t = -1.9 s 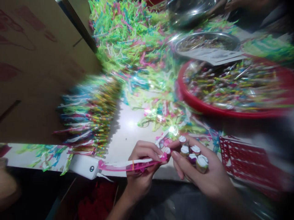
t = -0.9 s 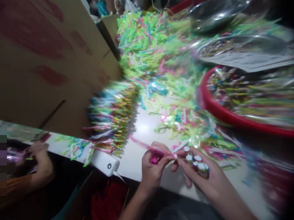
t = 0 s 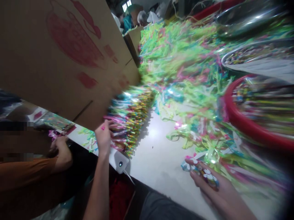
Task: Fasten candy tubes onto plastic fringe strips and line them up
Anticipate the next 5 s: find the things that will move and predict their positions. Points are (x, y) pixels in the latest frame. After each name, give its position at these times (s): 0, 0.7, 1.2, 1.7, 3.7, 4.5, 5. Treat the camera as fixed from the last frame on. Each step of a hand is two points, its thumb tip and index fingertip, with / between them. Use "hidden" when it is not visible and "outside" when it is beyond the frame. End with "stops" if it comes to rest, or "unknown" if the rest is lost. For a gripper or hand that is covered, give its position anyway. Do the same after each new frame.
bunch of white-capped candy tubes: (205, 173) (205, 178) (232, 185) (239, 189) (218, 177) (239, 185) (268, 198)
pink fringe strip: hidden (173, 149) (172, 147) (168, 163) (111, 121) hidden hidden
green fringe strip: hidden hidden hidden hidden hidden (186, 134) (202, 169)
left hand: (110, 119)/(113, 123) (165, 140)/(171, 141) (175, 148)/(172, 142) (199, 174)/(188, 169) (115, 120)/(115, 122) (189, 138)/(184, 141) (204, 170)/(208, 159)
right hand: (188, 169)/(188, 164) (188, 166)/(186, 165) (206, 168)/(205, 165) (209, 171)/(212, 171) (199, 170)/(199, 167) (218, 171)/(216, 169) (228, 174)/(226, 171)

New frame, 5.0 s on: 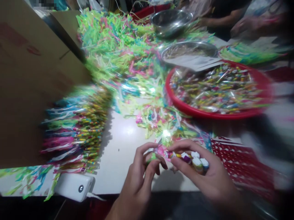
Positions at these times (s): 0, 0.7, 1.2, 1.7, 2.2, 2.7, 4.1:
bunch of white-capped candy tubes: (192, 160) (192, 169) (174, 162) (167, 158) (170, 158) (186, 154) (193, 173)
green fringe strip: (154, 157) (137, 166) (104, 134) (53, 106) (67, 100) hidden hidden
left hand: (155, 158)/(158, 145) (159, 166)/(162, 155) (108, 138)/(116, 131) (55, 111)/(67, 106) (59, 104)/(67, 103) (164, 152)/(158, 147) (143, 160)/(132, 164)
right hand: (170, 153)/(169, 151) (170, 161)/(166, 161) (158, 160)/(156, 152) (154, 165)/(152, 153) (158, 161)/(154, 151) (175, 149)/(172, 146) (174, 164)/(172, 158)

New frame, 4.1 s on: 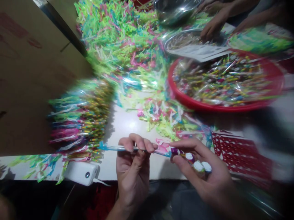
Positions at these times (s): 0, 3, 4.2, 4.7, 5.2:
left hand: (143, 149)/(132, 151) (128, 61)/(125, 61) unknown

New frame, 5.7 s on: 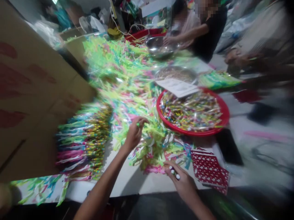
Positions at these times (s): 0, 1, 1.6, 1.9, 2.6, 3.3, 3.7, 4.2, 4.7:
bunch of white-capped candy tubes: (174, 172) (137, 154) (151, 155) (153, 149) (167, 158) (157, 149) (163, 146) (162, 149) (162, 153)
green fringe strip: (140, 124) (124, 157) (135, 149) (113, 136) hidden hidden hidden hidden hidden
green fringe strip: hidden hidden hidden hidden hidden (135, 143) (120, 169) (144, 148) (146, 149)
left hand: (145, 120)/(147, 124) (122, 163)/(123, 156) (134, 155)/(136, 146) (108, 139)/(114, 135) (133, 146)/(128, 142) (126, 142)/(128, 141) (102, 138)/(115, 144) (140, 158)/(145, 147) (142, 159)/(145, 146)
right hand: (167, 168)/(164, 164) (128, 155)/(122, 152) (153, 157)/(139, 147) (144, 149)/(142, 144) (157, 154)/(157, 155) (148, 143)/(150, 140) (151, 141)/(151, 140) (152, 144)/(148, 142) (151, 150)/(147, 147)

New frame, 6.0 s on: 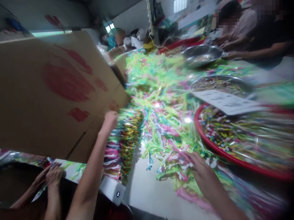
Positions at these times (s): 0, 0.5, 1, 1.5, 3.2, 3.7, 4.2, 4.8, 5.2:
bunch of white-capped candy tubes: hidden (234, 178) (204, 167) (198, 168) hidden hidden hidden hidden hidden
pink fringe strip: (179, 153) (184, 155) (161, 150) (164, 164) hidden hidden hidden hidden hidden
left hand: (123, 115)/(124, 116) (178, 156)/(173, 149) (176, 155)/(169, 151) (190, 173)/(183, 170) (138, 126)/(138, 119) (135, 123)/(131, 116) (161, 121)/(160, 119) (158, 191)/(164, 189) (158, 192)/(160, 188)
right hand: (195, 165)/(182, 153) (203, 160)/(197, 156) (192, 160)/(189, 159) (198, 165)/(190, 162) (128, 113)/(129, 112) (136, 105)/(137, 105) outside (248, 158)/(238, 154) (292, 141)/(284, 140)

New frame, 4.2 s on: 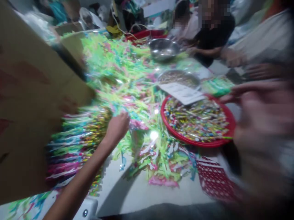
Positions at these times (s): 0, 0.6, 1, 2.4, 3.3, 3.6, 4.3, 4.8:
bunch of colorful candy tubes: hidden hidden hidden (196, 132) (200, 164) (192, 159) (186, 151) (194, 184)
left hand: (130, 119)/(129, 116) (133, 191)/(138, 187) (133, 191)/(134, 186) (132, 189)/(136, 184) (188, 158)/(191, 148) (173, 158)/(174, 153) (179, 162)/(185, 148) (177, 180)/(192, 179)
right hand: (243, 98)/(228, 97) (198, 140)/(192, 138) (221, 122)/(216, 122) (196, 137)/(197, 136) (204, 175)/(198, 176) (198, 161)/(186, 164) (188, 148)/(176, 145) (195, 167)/(181, 173)

